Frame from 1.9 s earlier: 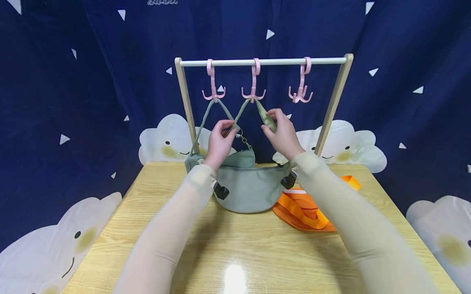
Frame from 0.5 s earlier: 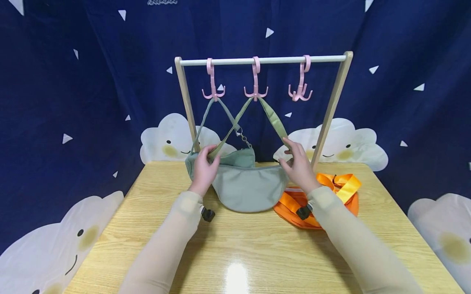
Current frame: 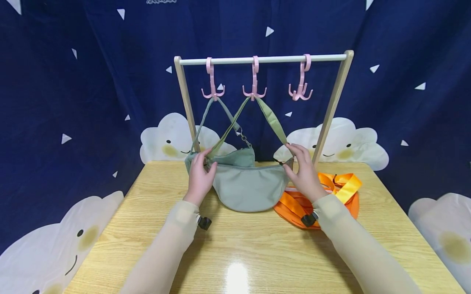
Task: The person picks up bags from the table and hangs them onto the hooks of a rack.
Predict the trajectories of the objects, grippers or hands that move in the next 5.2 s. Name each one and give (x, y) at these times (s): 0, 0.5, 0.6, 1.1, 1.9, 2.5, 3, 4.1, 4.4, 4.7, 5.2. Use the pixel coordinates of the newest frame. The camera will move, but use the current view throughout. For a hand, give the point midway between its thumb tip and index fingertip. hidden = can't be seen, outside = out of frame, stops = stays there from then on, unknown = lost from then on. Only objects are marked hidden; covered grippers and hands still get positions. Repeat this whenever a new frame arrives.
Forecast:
left hand: (215, 156) (223, 166) (226, 169) (238, 184) (250, 202) (261, 212) (265, 215) (275, 222) (276, 223) stops
right hand: (287, 155) (292, 166) (292, 169) (289, 180) (296, 194) (301, 204) (302, 210) (306, 214) (307, 217) (307, 219) (302, 219)

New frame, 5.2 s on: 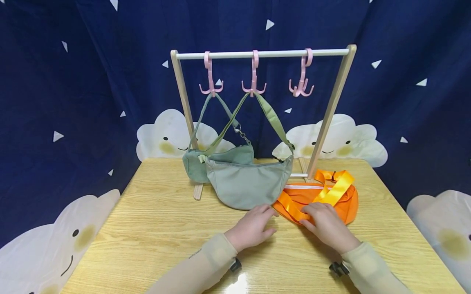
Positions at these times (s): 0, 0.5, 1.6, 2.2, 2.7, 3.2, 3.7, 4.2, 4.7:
left hand: (279, 222) (281, 214) (288, 218) (288, 216) (285, 212) (283, 204) (283, 195) (288, 185) (291, 176)
right hand: (301, 217) (296, 220) (289, 221) (289, 221) (294, 219) (301, 208) (309, 197) (317, 183) (321, 172)

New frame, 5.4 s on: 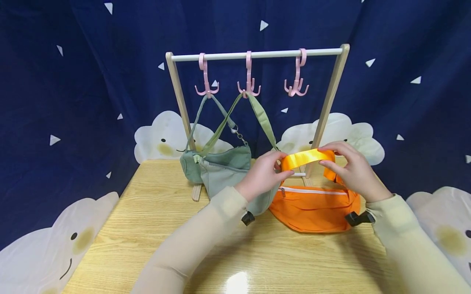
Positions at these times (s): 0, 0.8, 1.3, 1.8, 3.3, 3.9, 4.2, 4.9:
orange waist bag: (313, 208) (315, 209) (317, 209) (318, 208) (314, 202) (313, 200) (310, 197) (309, 195)
left hand: (293, 167) (295, 152) (294, 141) (289, 131) (277, 112) (274, 107) (272, 105) (273, 111)
right hand: (322, 157) (324, 141) (322, 129) (318, 119) (318, 101) (315, 96) (312, 94) (306, 90)

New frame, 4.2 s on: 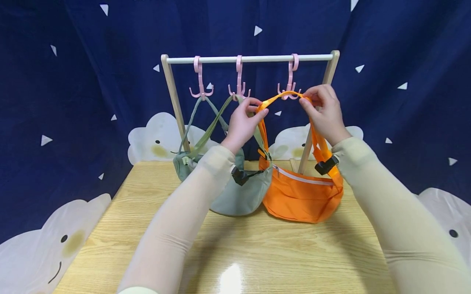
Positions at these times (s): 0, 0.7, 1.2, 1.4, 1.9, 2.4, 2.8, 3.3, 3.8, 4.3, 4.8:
orange waist bag: (302, 198) (301, 196) (300, 195) (299, 194) (296, 193) (296, 193) stops
left hand: (266, 108) (267, 113) (267, 112) (267, 111) (265, 113) (265, 116) (265, 116) (265, 117) (265, 121) (267, 125) (268, 127)
right hand: (304, 98) (298, 94) (297, 92) (297, 91) (293, 92) (292, 96) (296, 95) (295, 97) (295, 107) (294, 120) (294, 130)

